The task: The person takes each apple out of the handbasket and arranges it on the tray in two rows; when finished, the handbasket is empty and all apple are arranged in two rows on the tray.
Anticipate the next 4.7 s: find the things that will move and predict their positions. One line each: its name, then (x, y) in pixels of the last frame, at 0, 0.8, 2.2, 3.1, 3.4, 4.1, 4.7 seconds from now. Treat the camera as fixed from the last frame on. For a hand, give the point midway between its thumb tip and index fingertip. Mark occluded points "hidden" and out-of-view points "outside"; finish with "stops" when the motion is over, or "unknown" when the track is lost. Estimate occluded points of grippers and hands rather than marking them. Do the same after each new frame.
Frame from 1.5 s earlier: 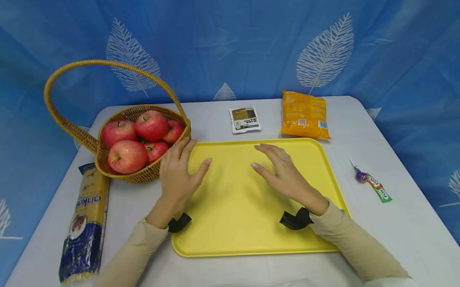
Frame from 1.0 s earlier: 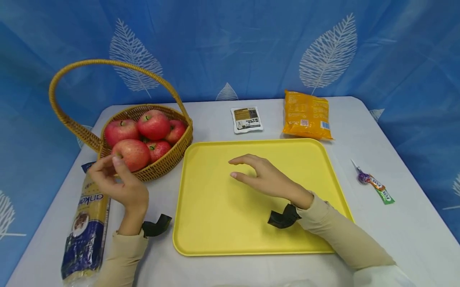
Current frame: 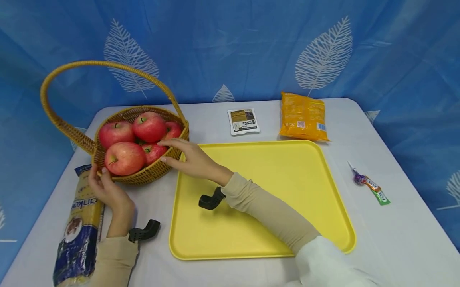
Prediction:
light red apple: (124, 159) (124, 159) (122, 157) (130, 154) (134, 153) (139, 154) (152, 163)
right hand: (161, 153) (130, 157) (116, 153) (122, 160) (128, 159) (135, 157) (150, 167)

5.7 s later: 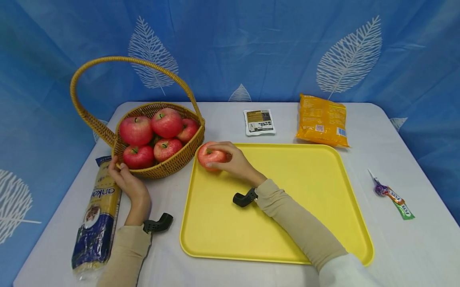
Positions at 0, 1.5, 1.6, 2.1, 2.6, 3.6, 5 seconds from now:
right hand: (209, 156) (210, 151) (211, 150) (200, 144) (178, 136) (167, 115) (166, 122)

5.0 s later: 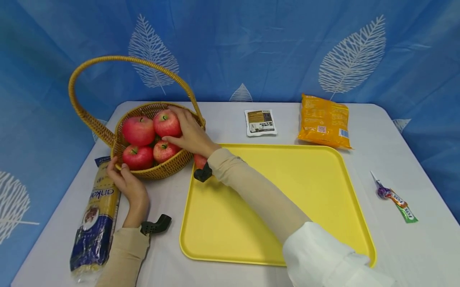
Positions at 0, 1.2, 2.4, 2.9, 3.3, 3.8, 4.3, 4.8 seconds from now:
red apple: (168, 124) (175, 128) (177, 133) (190, 134) (220, 135) (251, 148) (251, 159) (252, 161)
right hand: (166, 122) (168, 129) (172, 135) (189, 134) (219, 135) (250, 149) (251, 163) (253, 161)

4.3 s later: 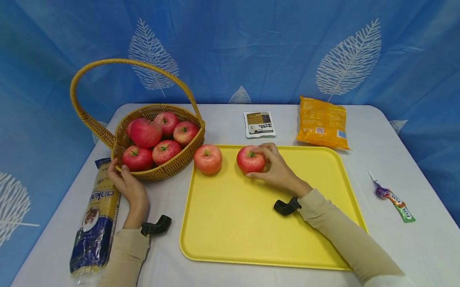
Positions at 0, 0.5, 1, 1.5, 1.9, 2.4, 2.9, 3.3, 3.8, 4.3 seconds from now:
right hand: (250, 164) (252, 161) (253, 161) (256, 156) (256, 156) (233, 159) (198, 162) (177, 159) (153, 147) (144, 136)

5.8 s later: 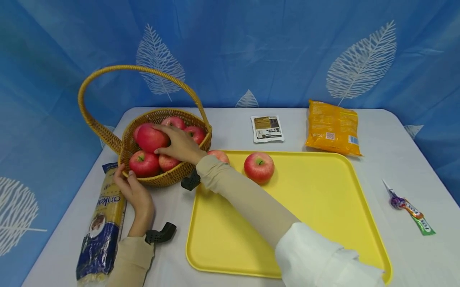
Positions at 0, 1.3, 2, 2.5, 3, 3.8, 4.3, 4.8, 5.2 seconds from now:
pinkish red apple: (152, 138) (154, 138) (157, 143) (160, 154) (169, 164) (252, 152) (302, 159) (306, 170) (303, 170)
right hand: (152, 138) (154, 143) (157, 144) (160, 159) (171, 173) (256, 159) (307, 166) (310, 177) (308, 177)

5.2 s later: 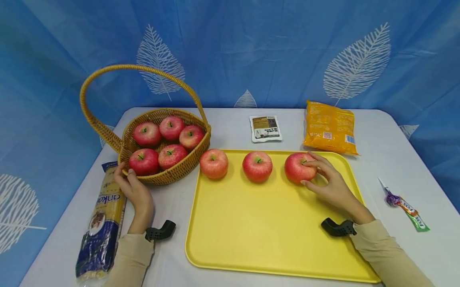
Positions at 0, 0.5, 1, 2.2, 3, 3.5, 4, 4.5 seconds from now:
right hand: (305, 175) (306, 172) (311, 166) (273, 148) (194, 150) (176, 143) (169, 144) (166, 151)

